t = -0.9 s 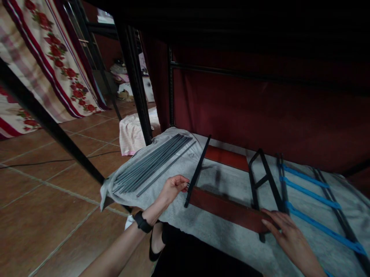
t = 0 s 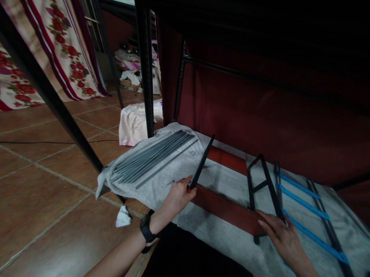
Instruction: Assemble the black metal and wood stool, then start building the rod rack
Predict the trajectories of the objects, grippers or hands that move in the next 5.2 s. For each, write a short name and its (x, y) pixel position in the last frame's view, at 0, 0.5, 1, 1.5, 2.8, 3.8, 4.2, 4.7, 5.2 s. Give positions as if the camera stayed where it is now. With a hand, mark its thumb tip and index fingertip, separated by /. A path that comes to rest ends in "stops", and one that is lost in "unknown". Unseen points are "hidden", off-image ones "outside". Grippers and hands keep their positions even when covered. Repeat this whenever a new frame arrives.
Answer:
reddish-brown wooden board: (227, 209) (230, 210) (227, 209) (233, 210) (221, 210) (220, 211) stops
left hand: (194, 188)/(194, 178) (193, 188)/(196, 182) (194, 189)/(197, 180) (192, 188)/(194, 175) (191, 187)/(193, 174) (188, 190)/(192, 175) (189, 189)/(194, 174) (186, 190)/(195, 173) (193, 188)/(194, 174)
right hand: (261, 227)/(256, 214) (262, 227)/(257, 216) (223, 202)/(218, 191) (201, 190)/(193, 183) stops

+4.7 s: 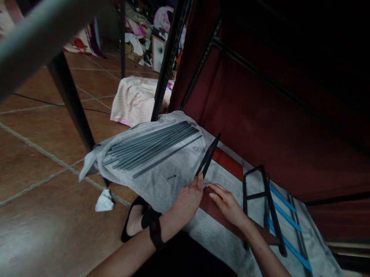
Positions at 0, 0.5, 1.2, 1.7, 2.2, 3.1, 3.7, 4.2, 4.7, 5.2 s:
reddish-brown wooden board: (230, 220) (231, 221) (231, 221) (231, 221) (230, 220) (227, 219) (225, 219) (237, 218) (246, 223) (245, 221)
left hand: (192, 190)/(205, 173) (202, 189)/(204, 175) (200, 189)/(203, 175) (198, 190)/(204, 175) (202, 180)/(203, 182) (199, 182)/(204, 182) (201, 184)/(206, 184) (203, 181)/(205, 179) unknown
right hand: (211, 194)/(204, 185) (211, 194)/(203, 185) (210, 194)/(203, 185) (210, 193)/(203, 185) (210, 194)/(204, 186) (210, 194)/(207, 188) (211, 193)/(208, 186) (211, 193)/(208, 183) (211, 193)/(206, 179) (232, 213)/(228, 198)

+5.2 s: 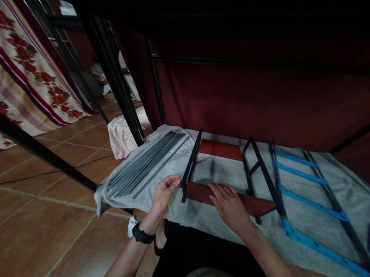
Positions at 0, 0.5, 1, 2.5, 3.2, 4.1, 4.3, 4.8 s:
right hand: (213, 197)/(206, 185) (234, 199)/(222, 189) (235, 200)/(222, 189) (229, 197)/(222, 189) stops

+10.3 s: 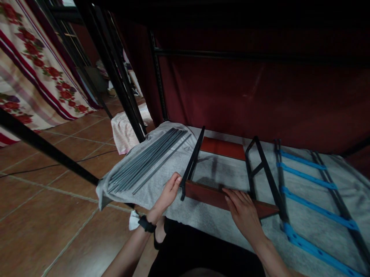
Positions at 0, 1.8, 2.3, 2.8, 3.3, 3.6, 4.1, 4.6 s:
reddish-brown wooden board: (225, 199) (224, 196) (224, 196) (221, 195) (219, 194) (220, 194) (217, 194) (216, 193)
small dark screw: hidden hidden (279, 254) (312, 231) (295, 206) (293, 206) (289, 205) (293, 206)
left hand: (181, 178)/(180, 184) (214, 243)/(209, 243) (261, 249)/(264, 239) (271, 212)/(269, 199) (271, 206)/(270, 199) stops
right hand: (228, 199)/(222, 190) (234, 256)/(222, 235) (288, 260)/(273, 252) (322, 238)/(307, 232) (301, 207)/(289, 204) (297, 208)/(286, 204) (293, 208)/(284, 209) (298, 210)/(289, 208)

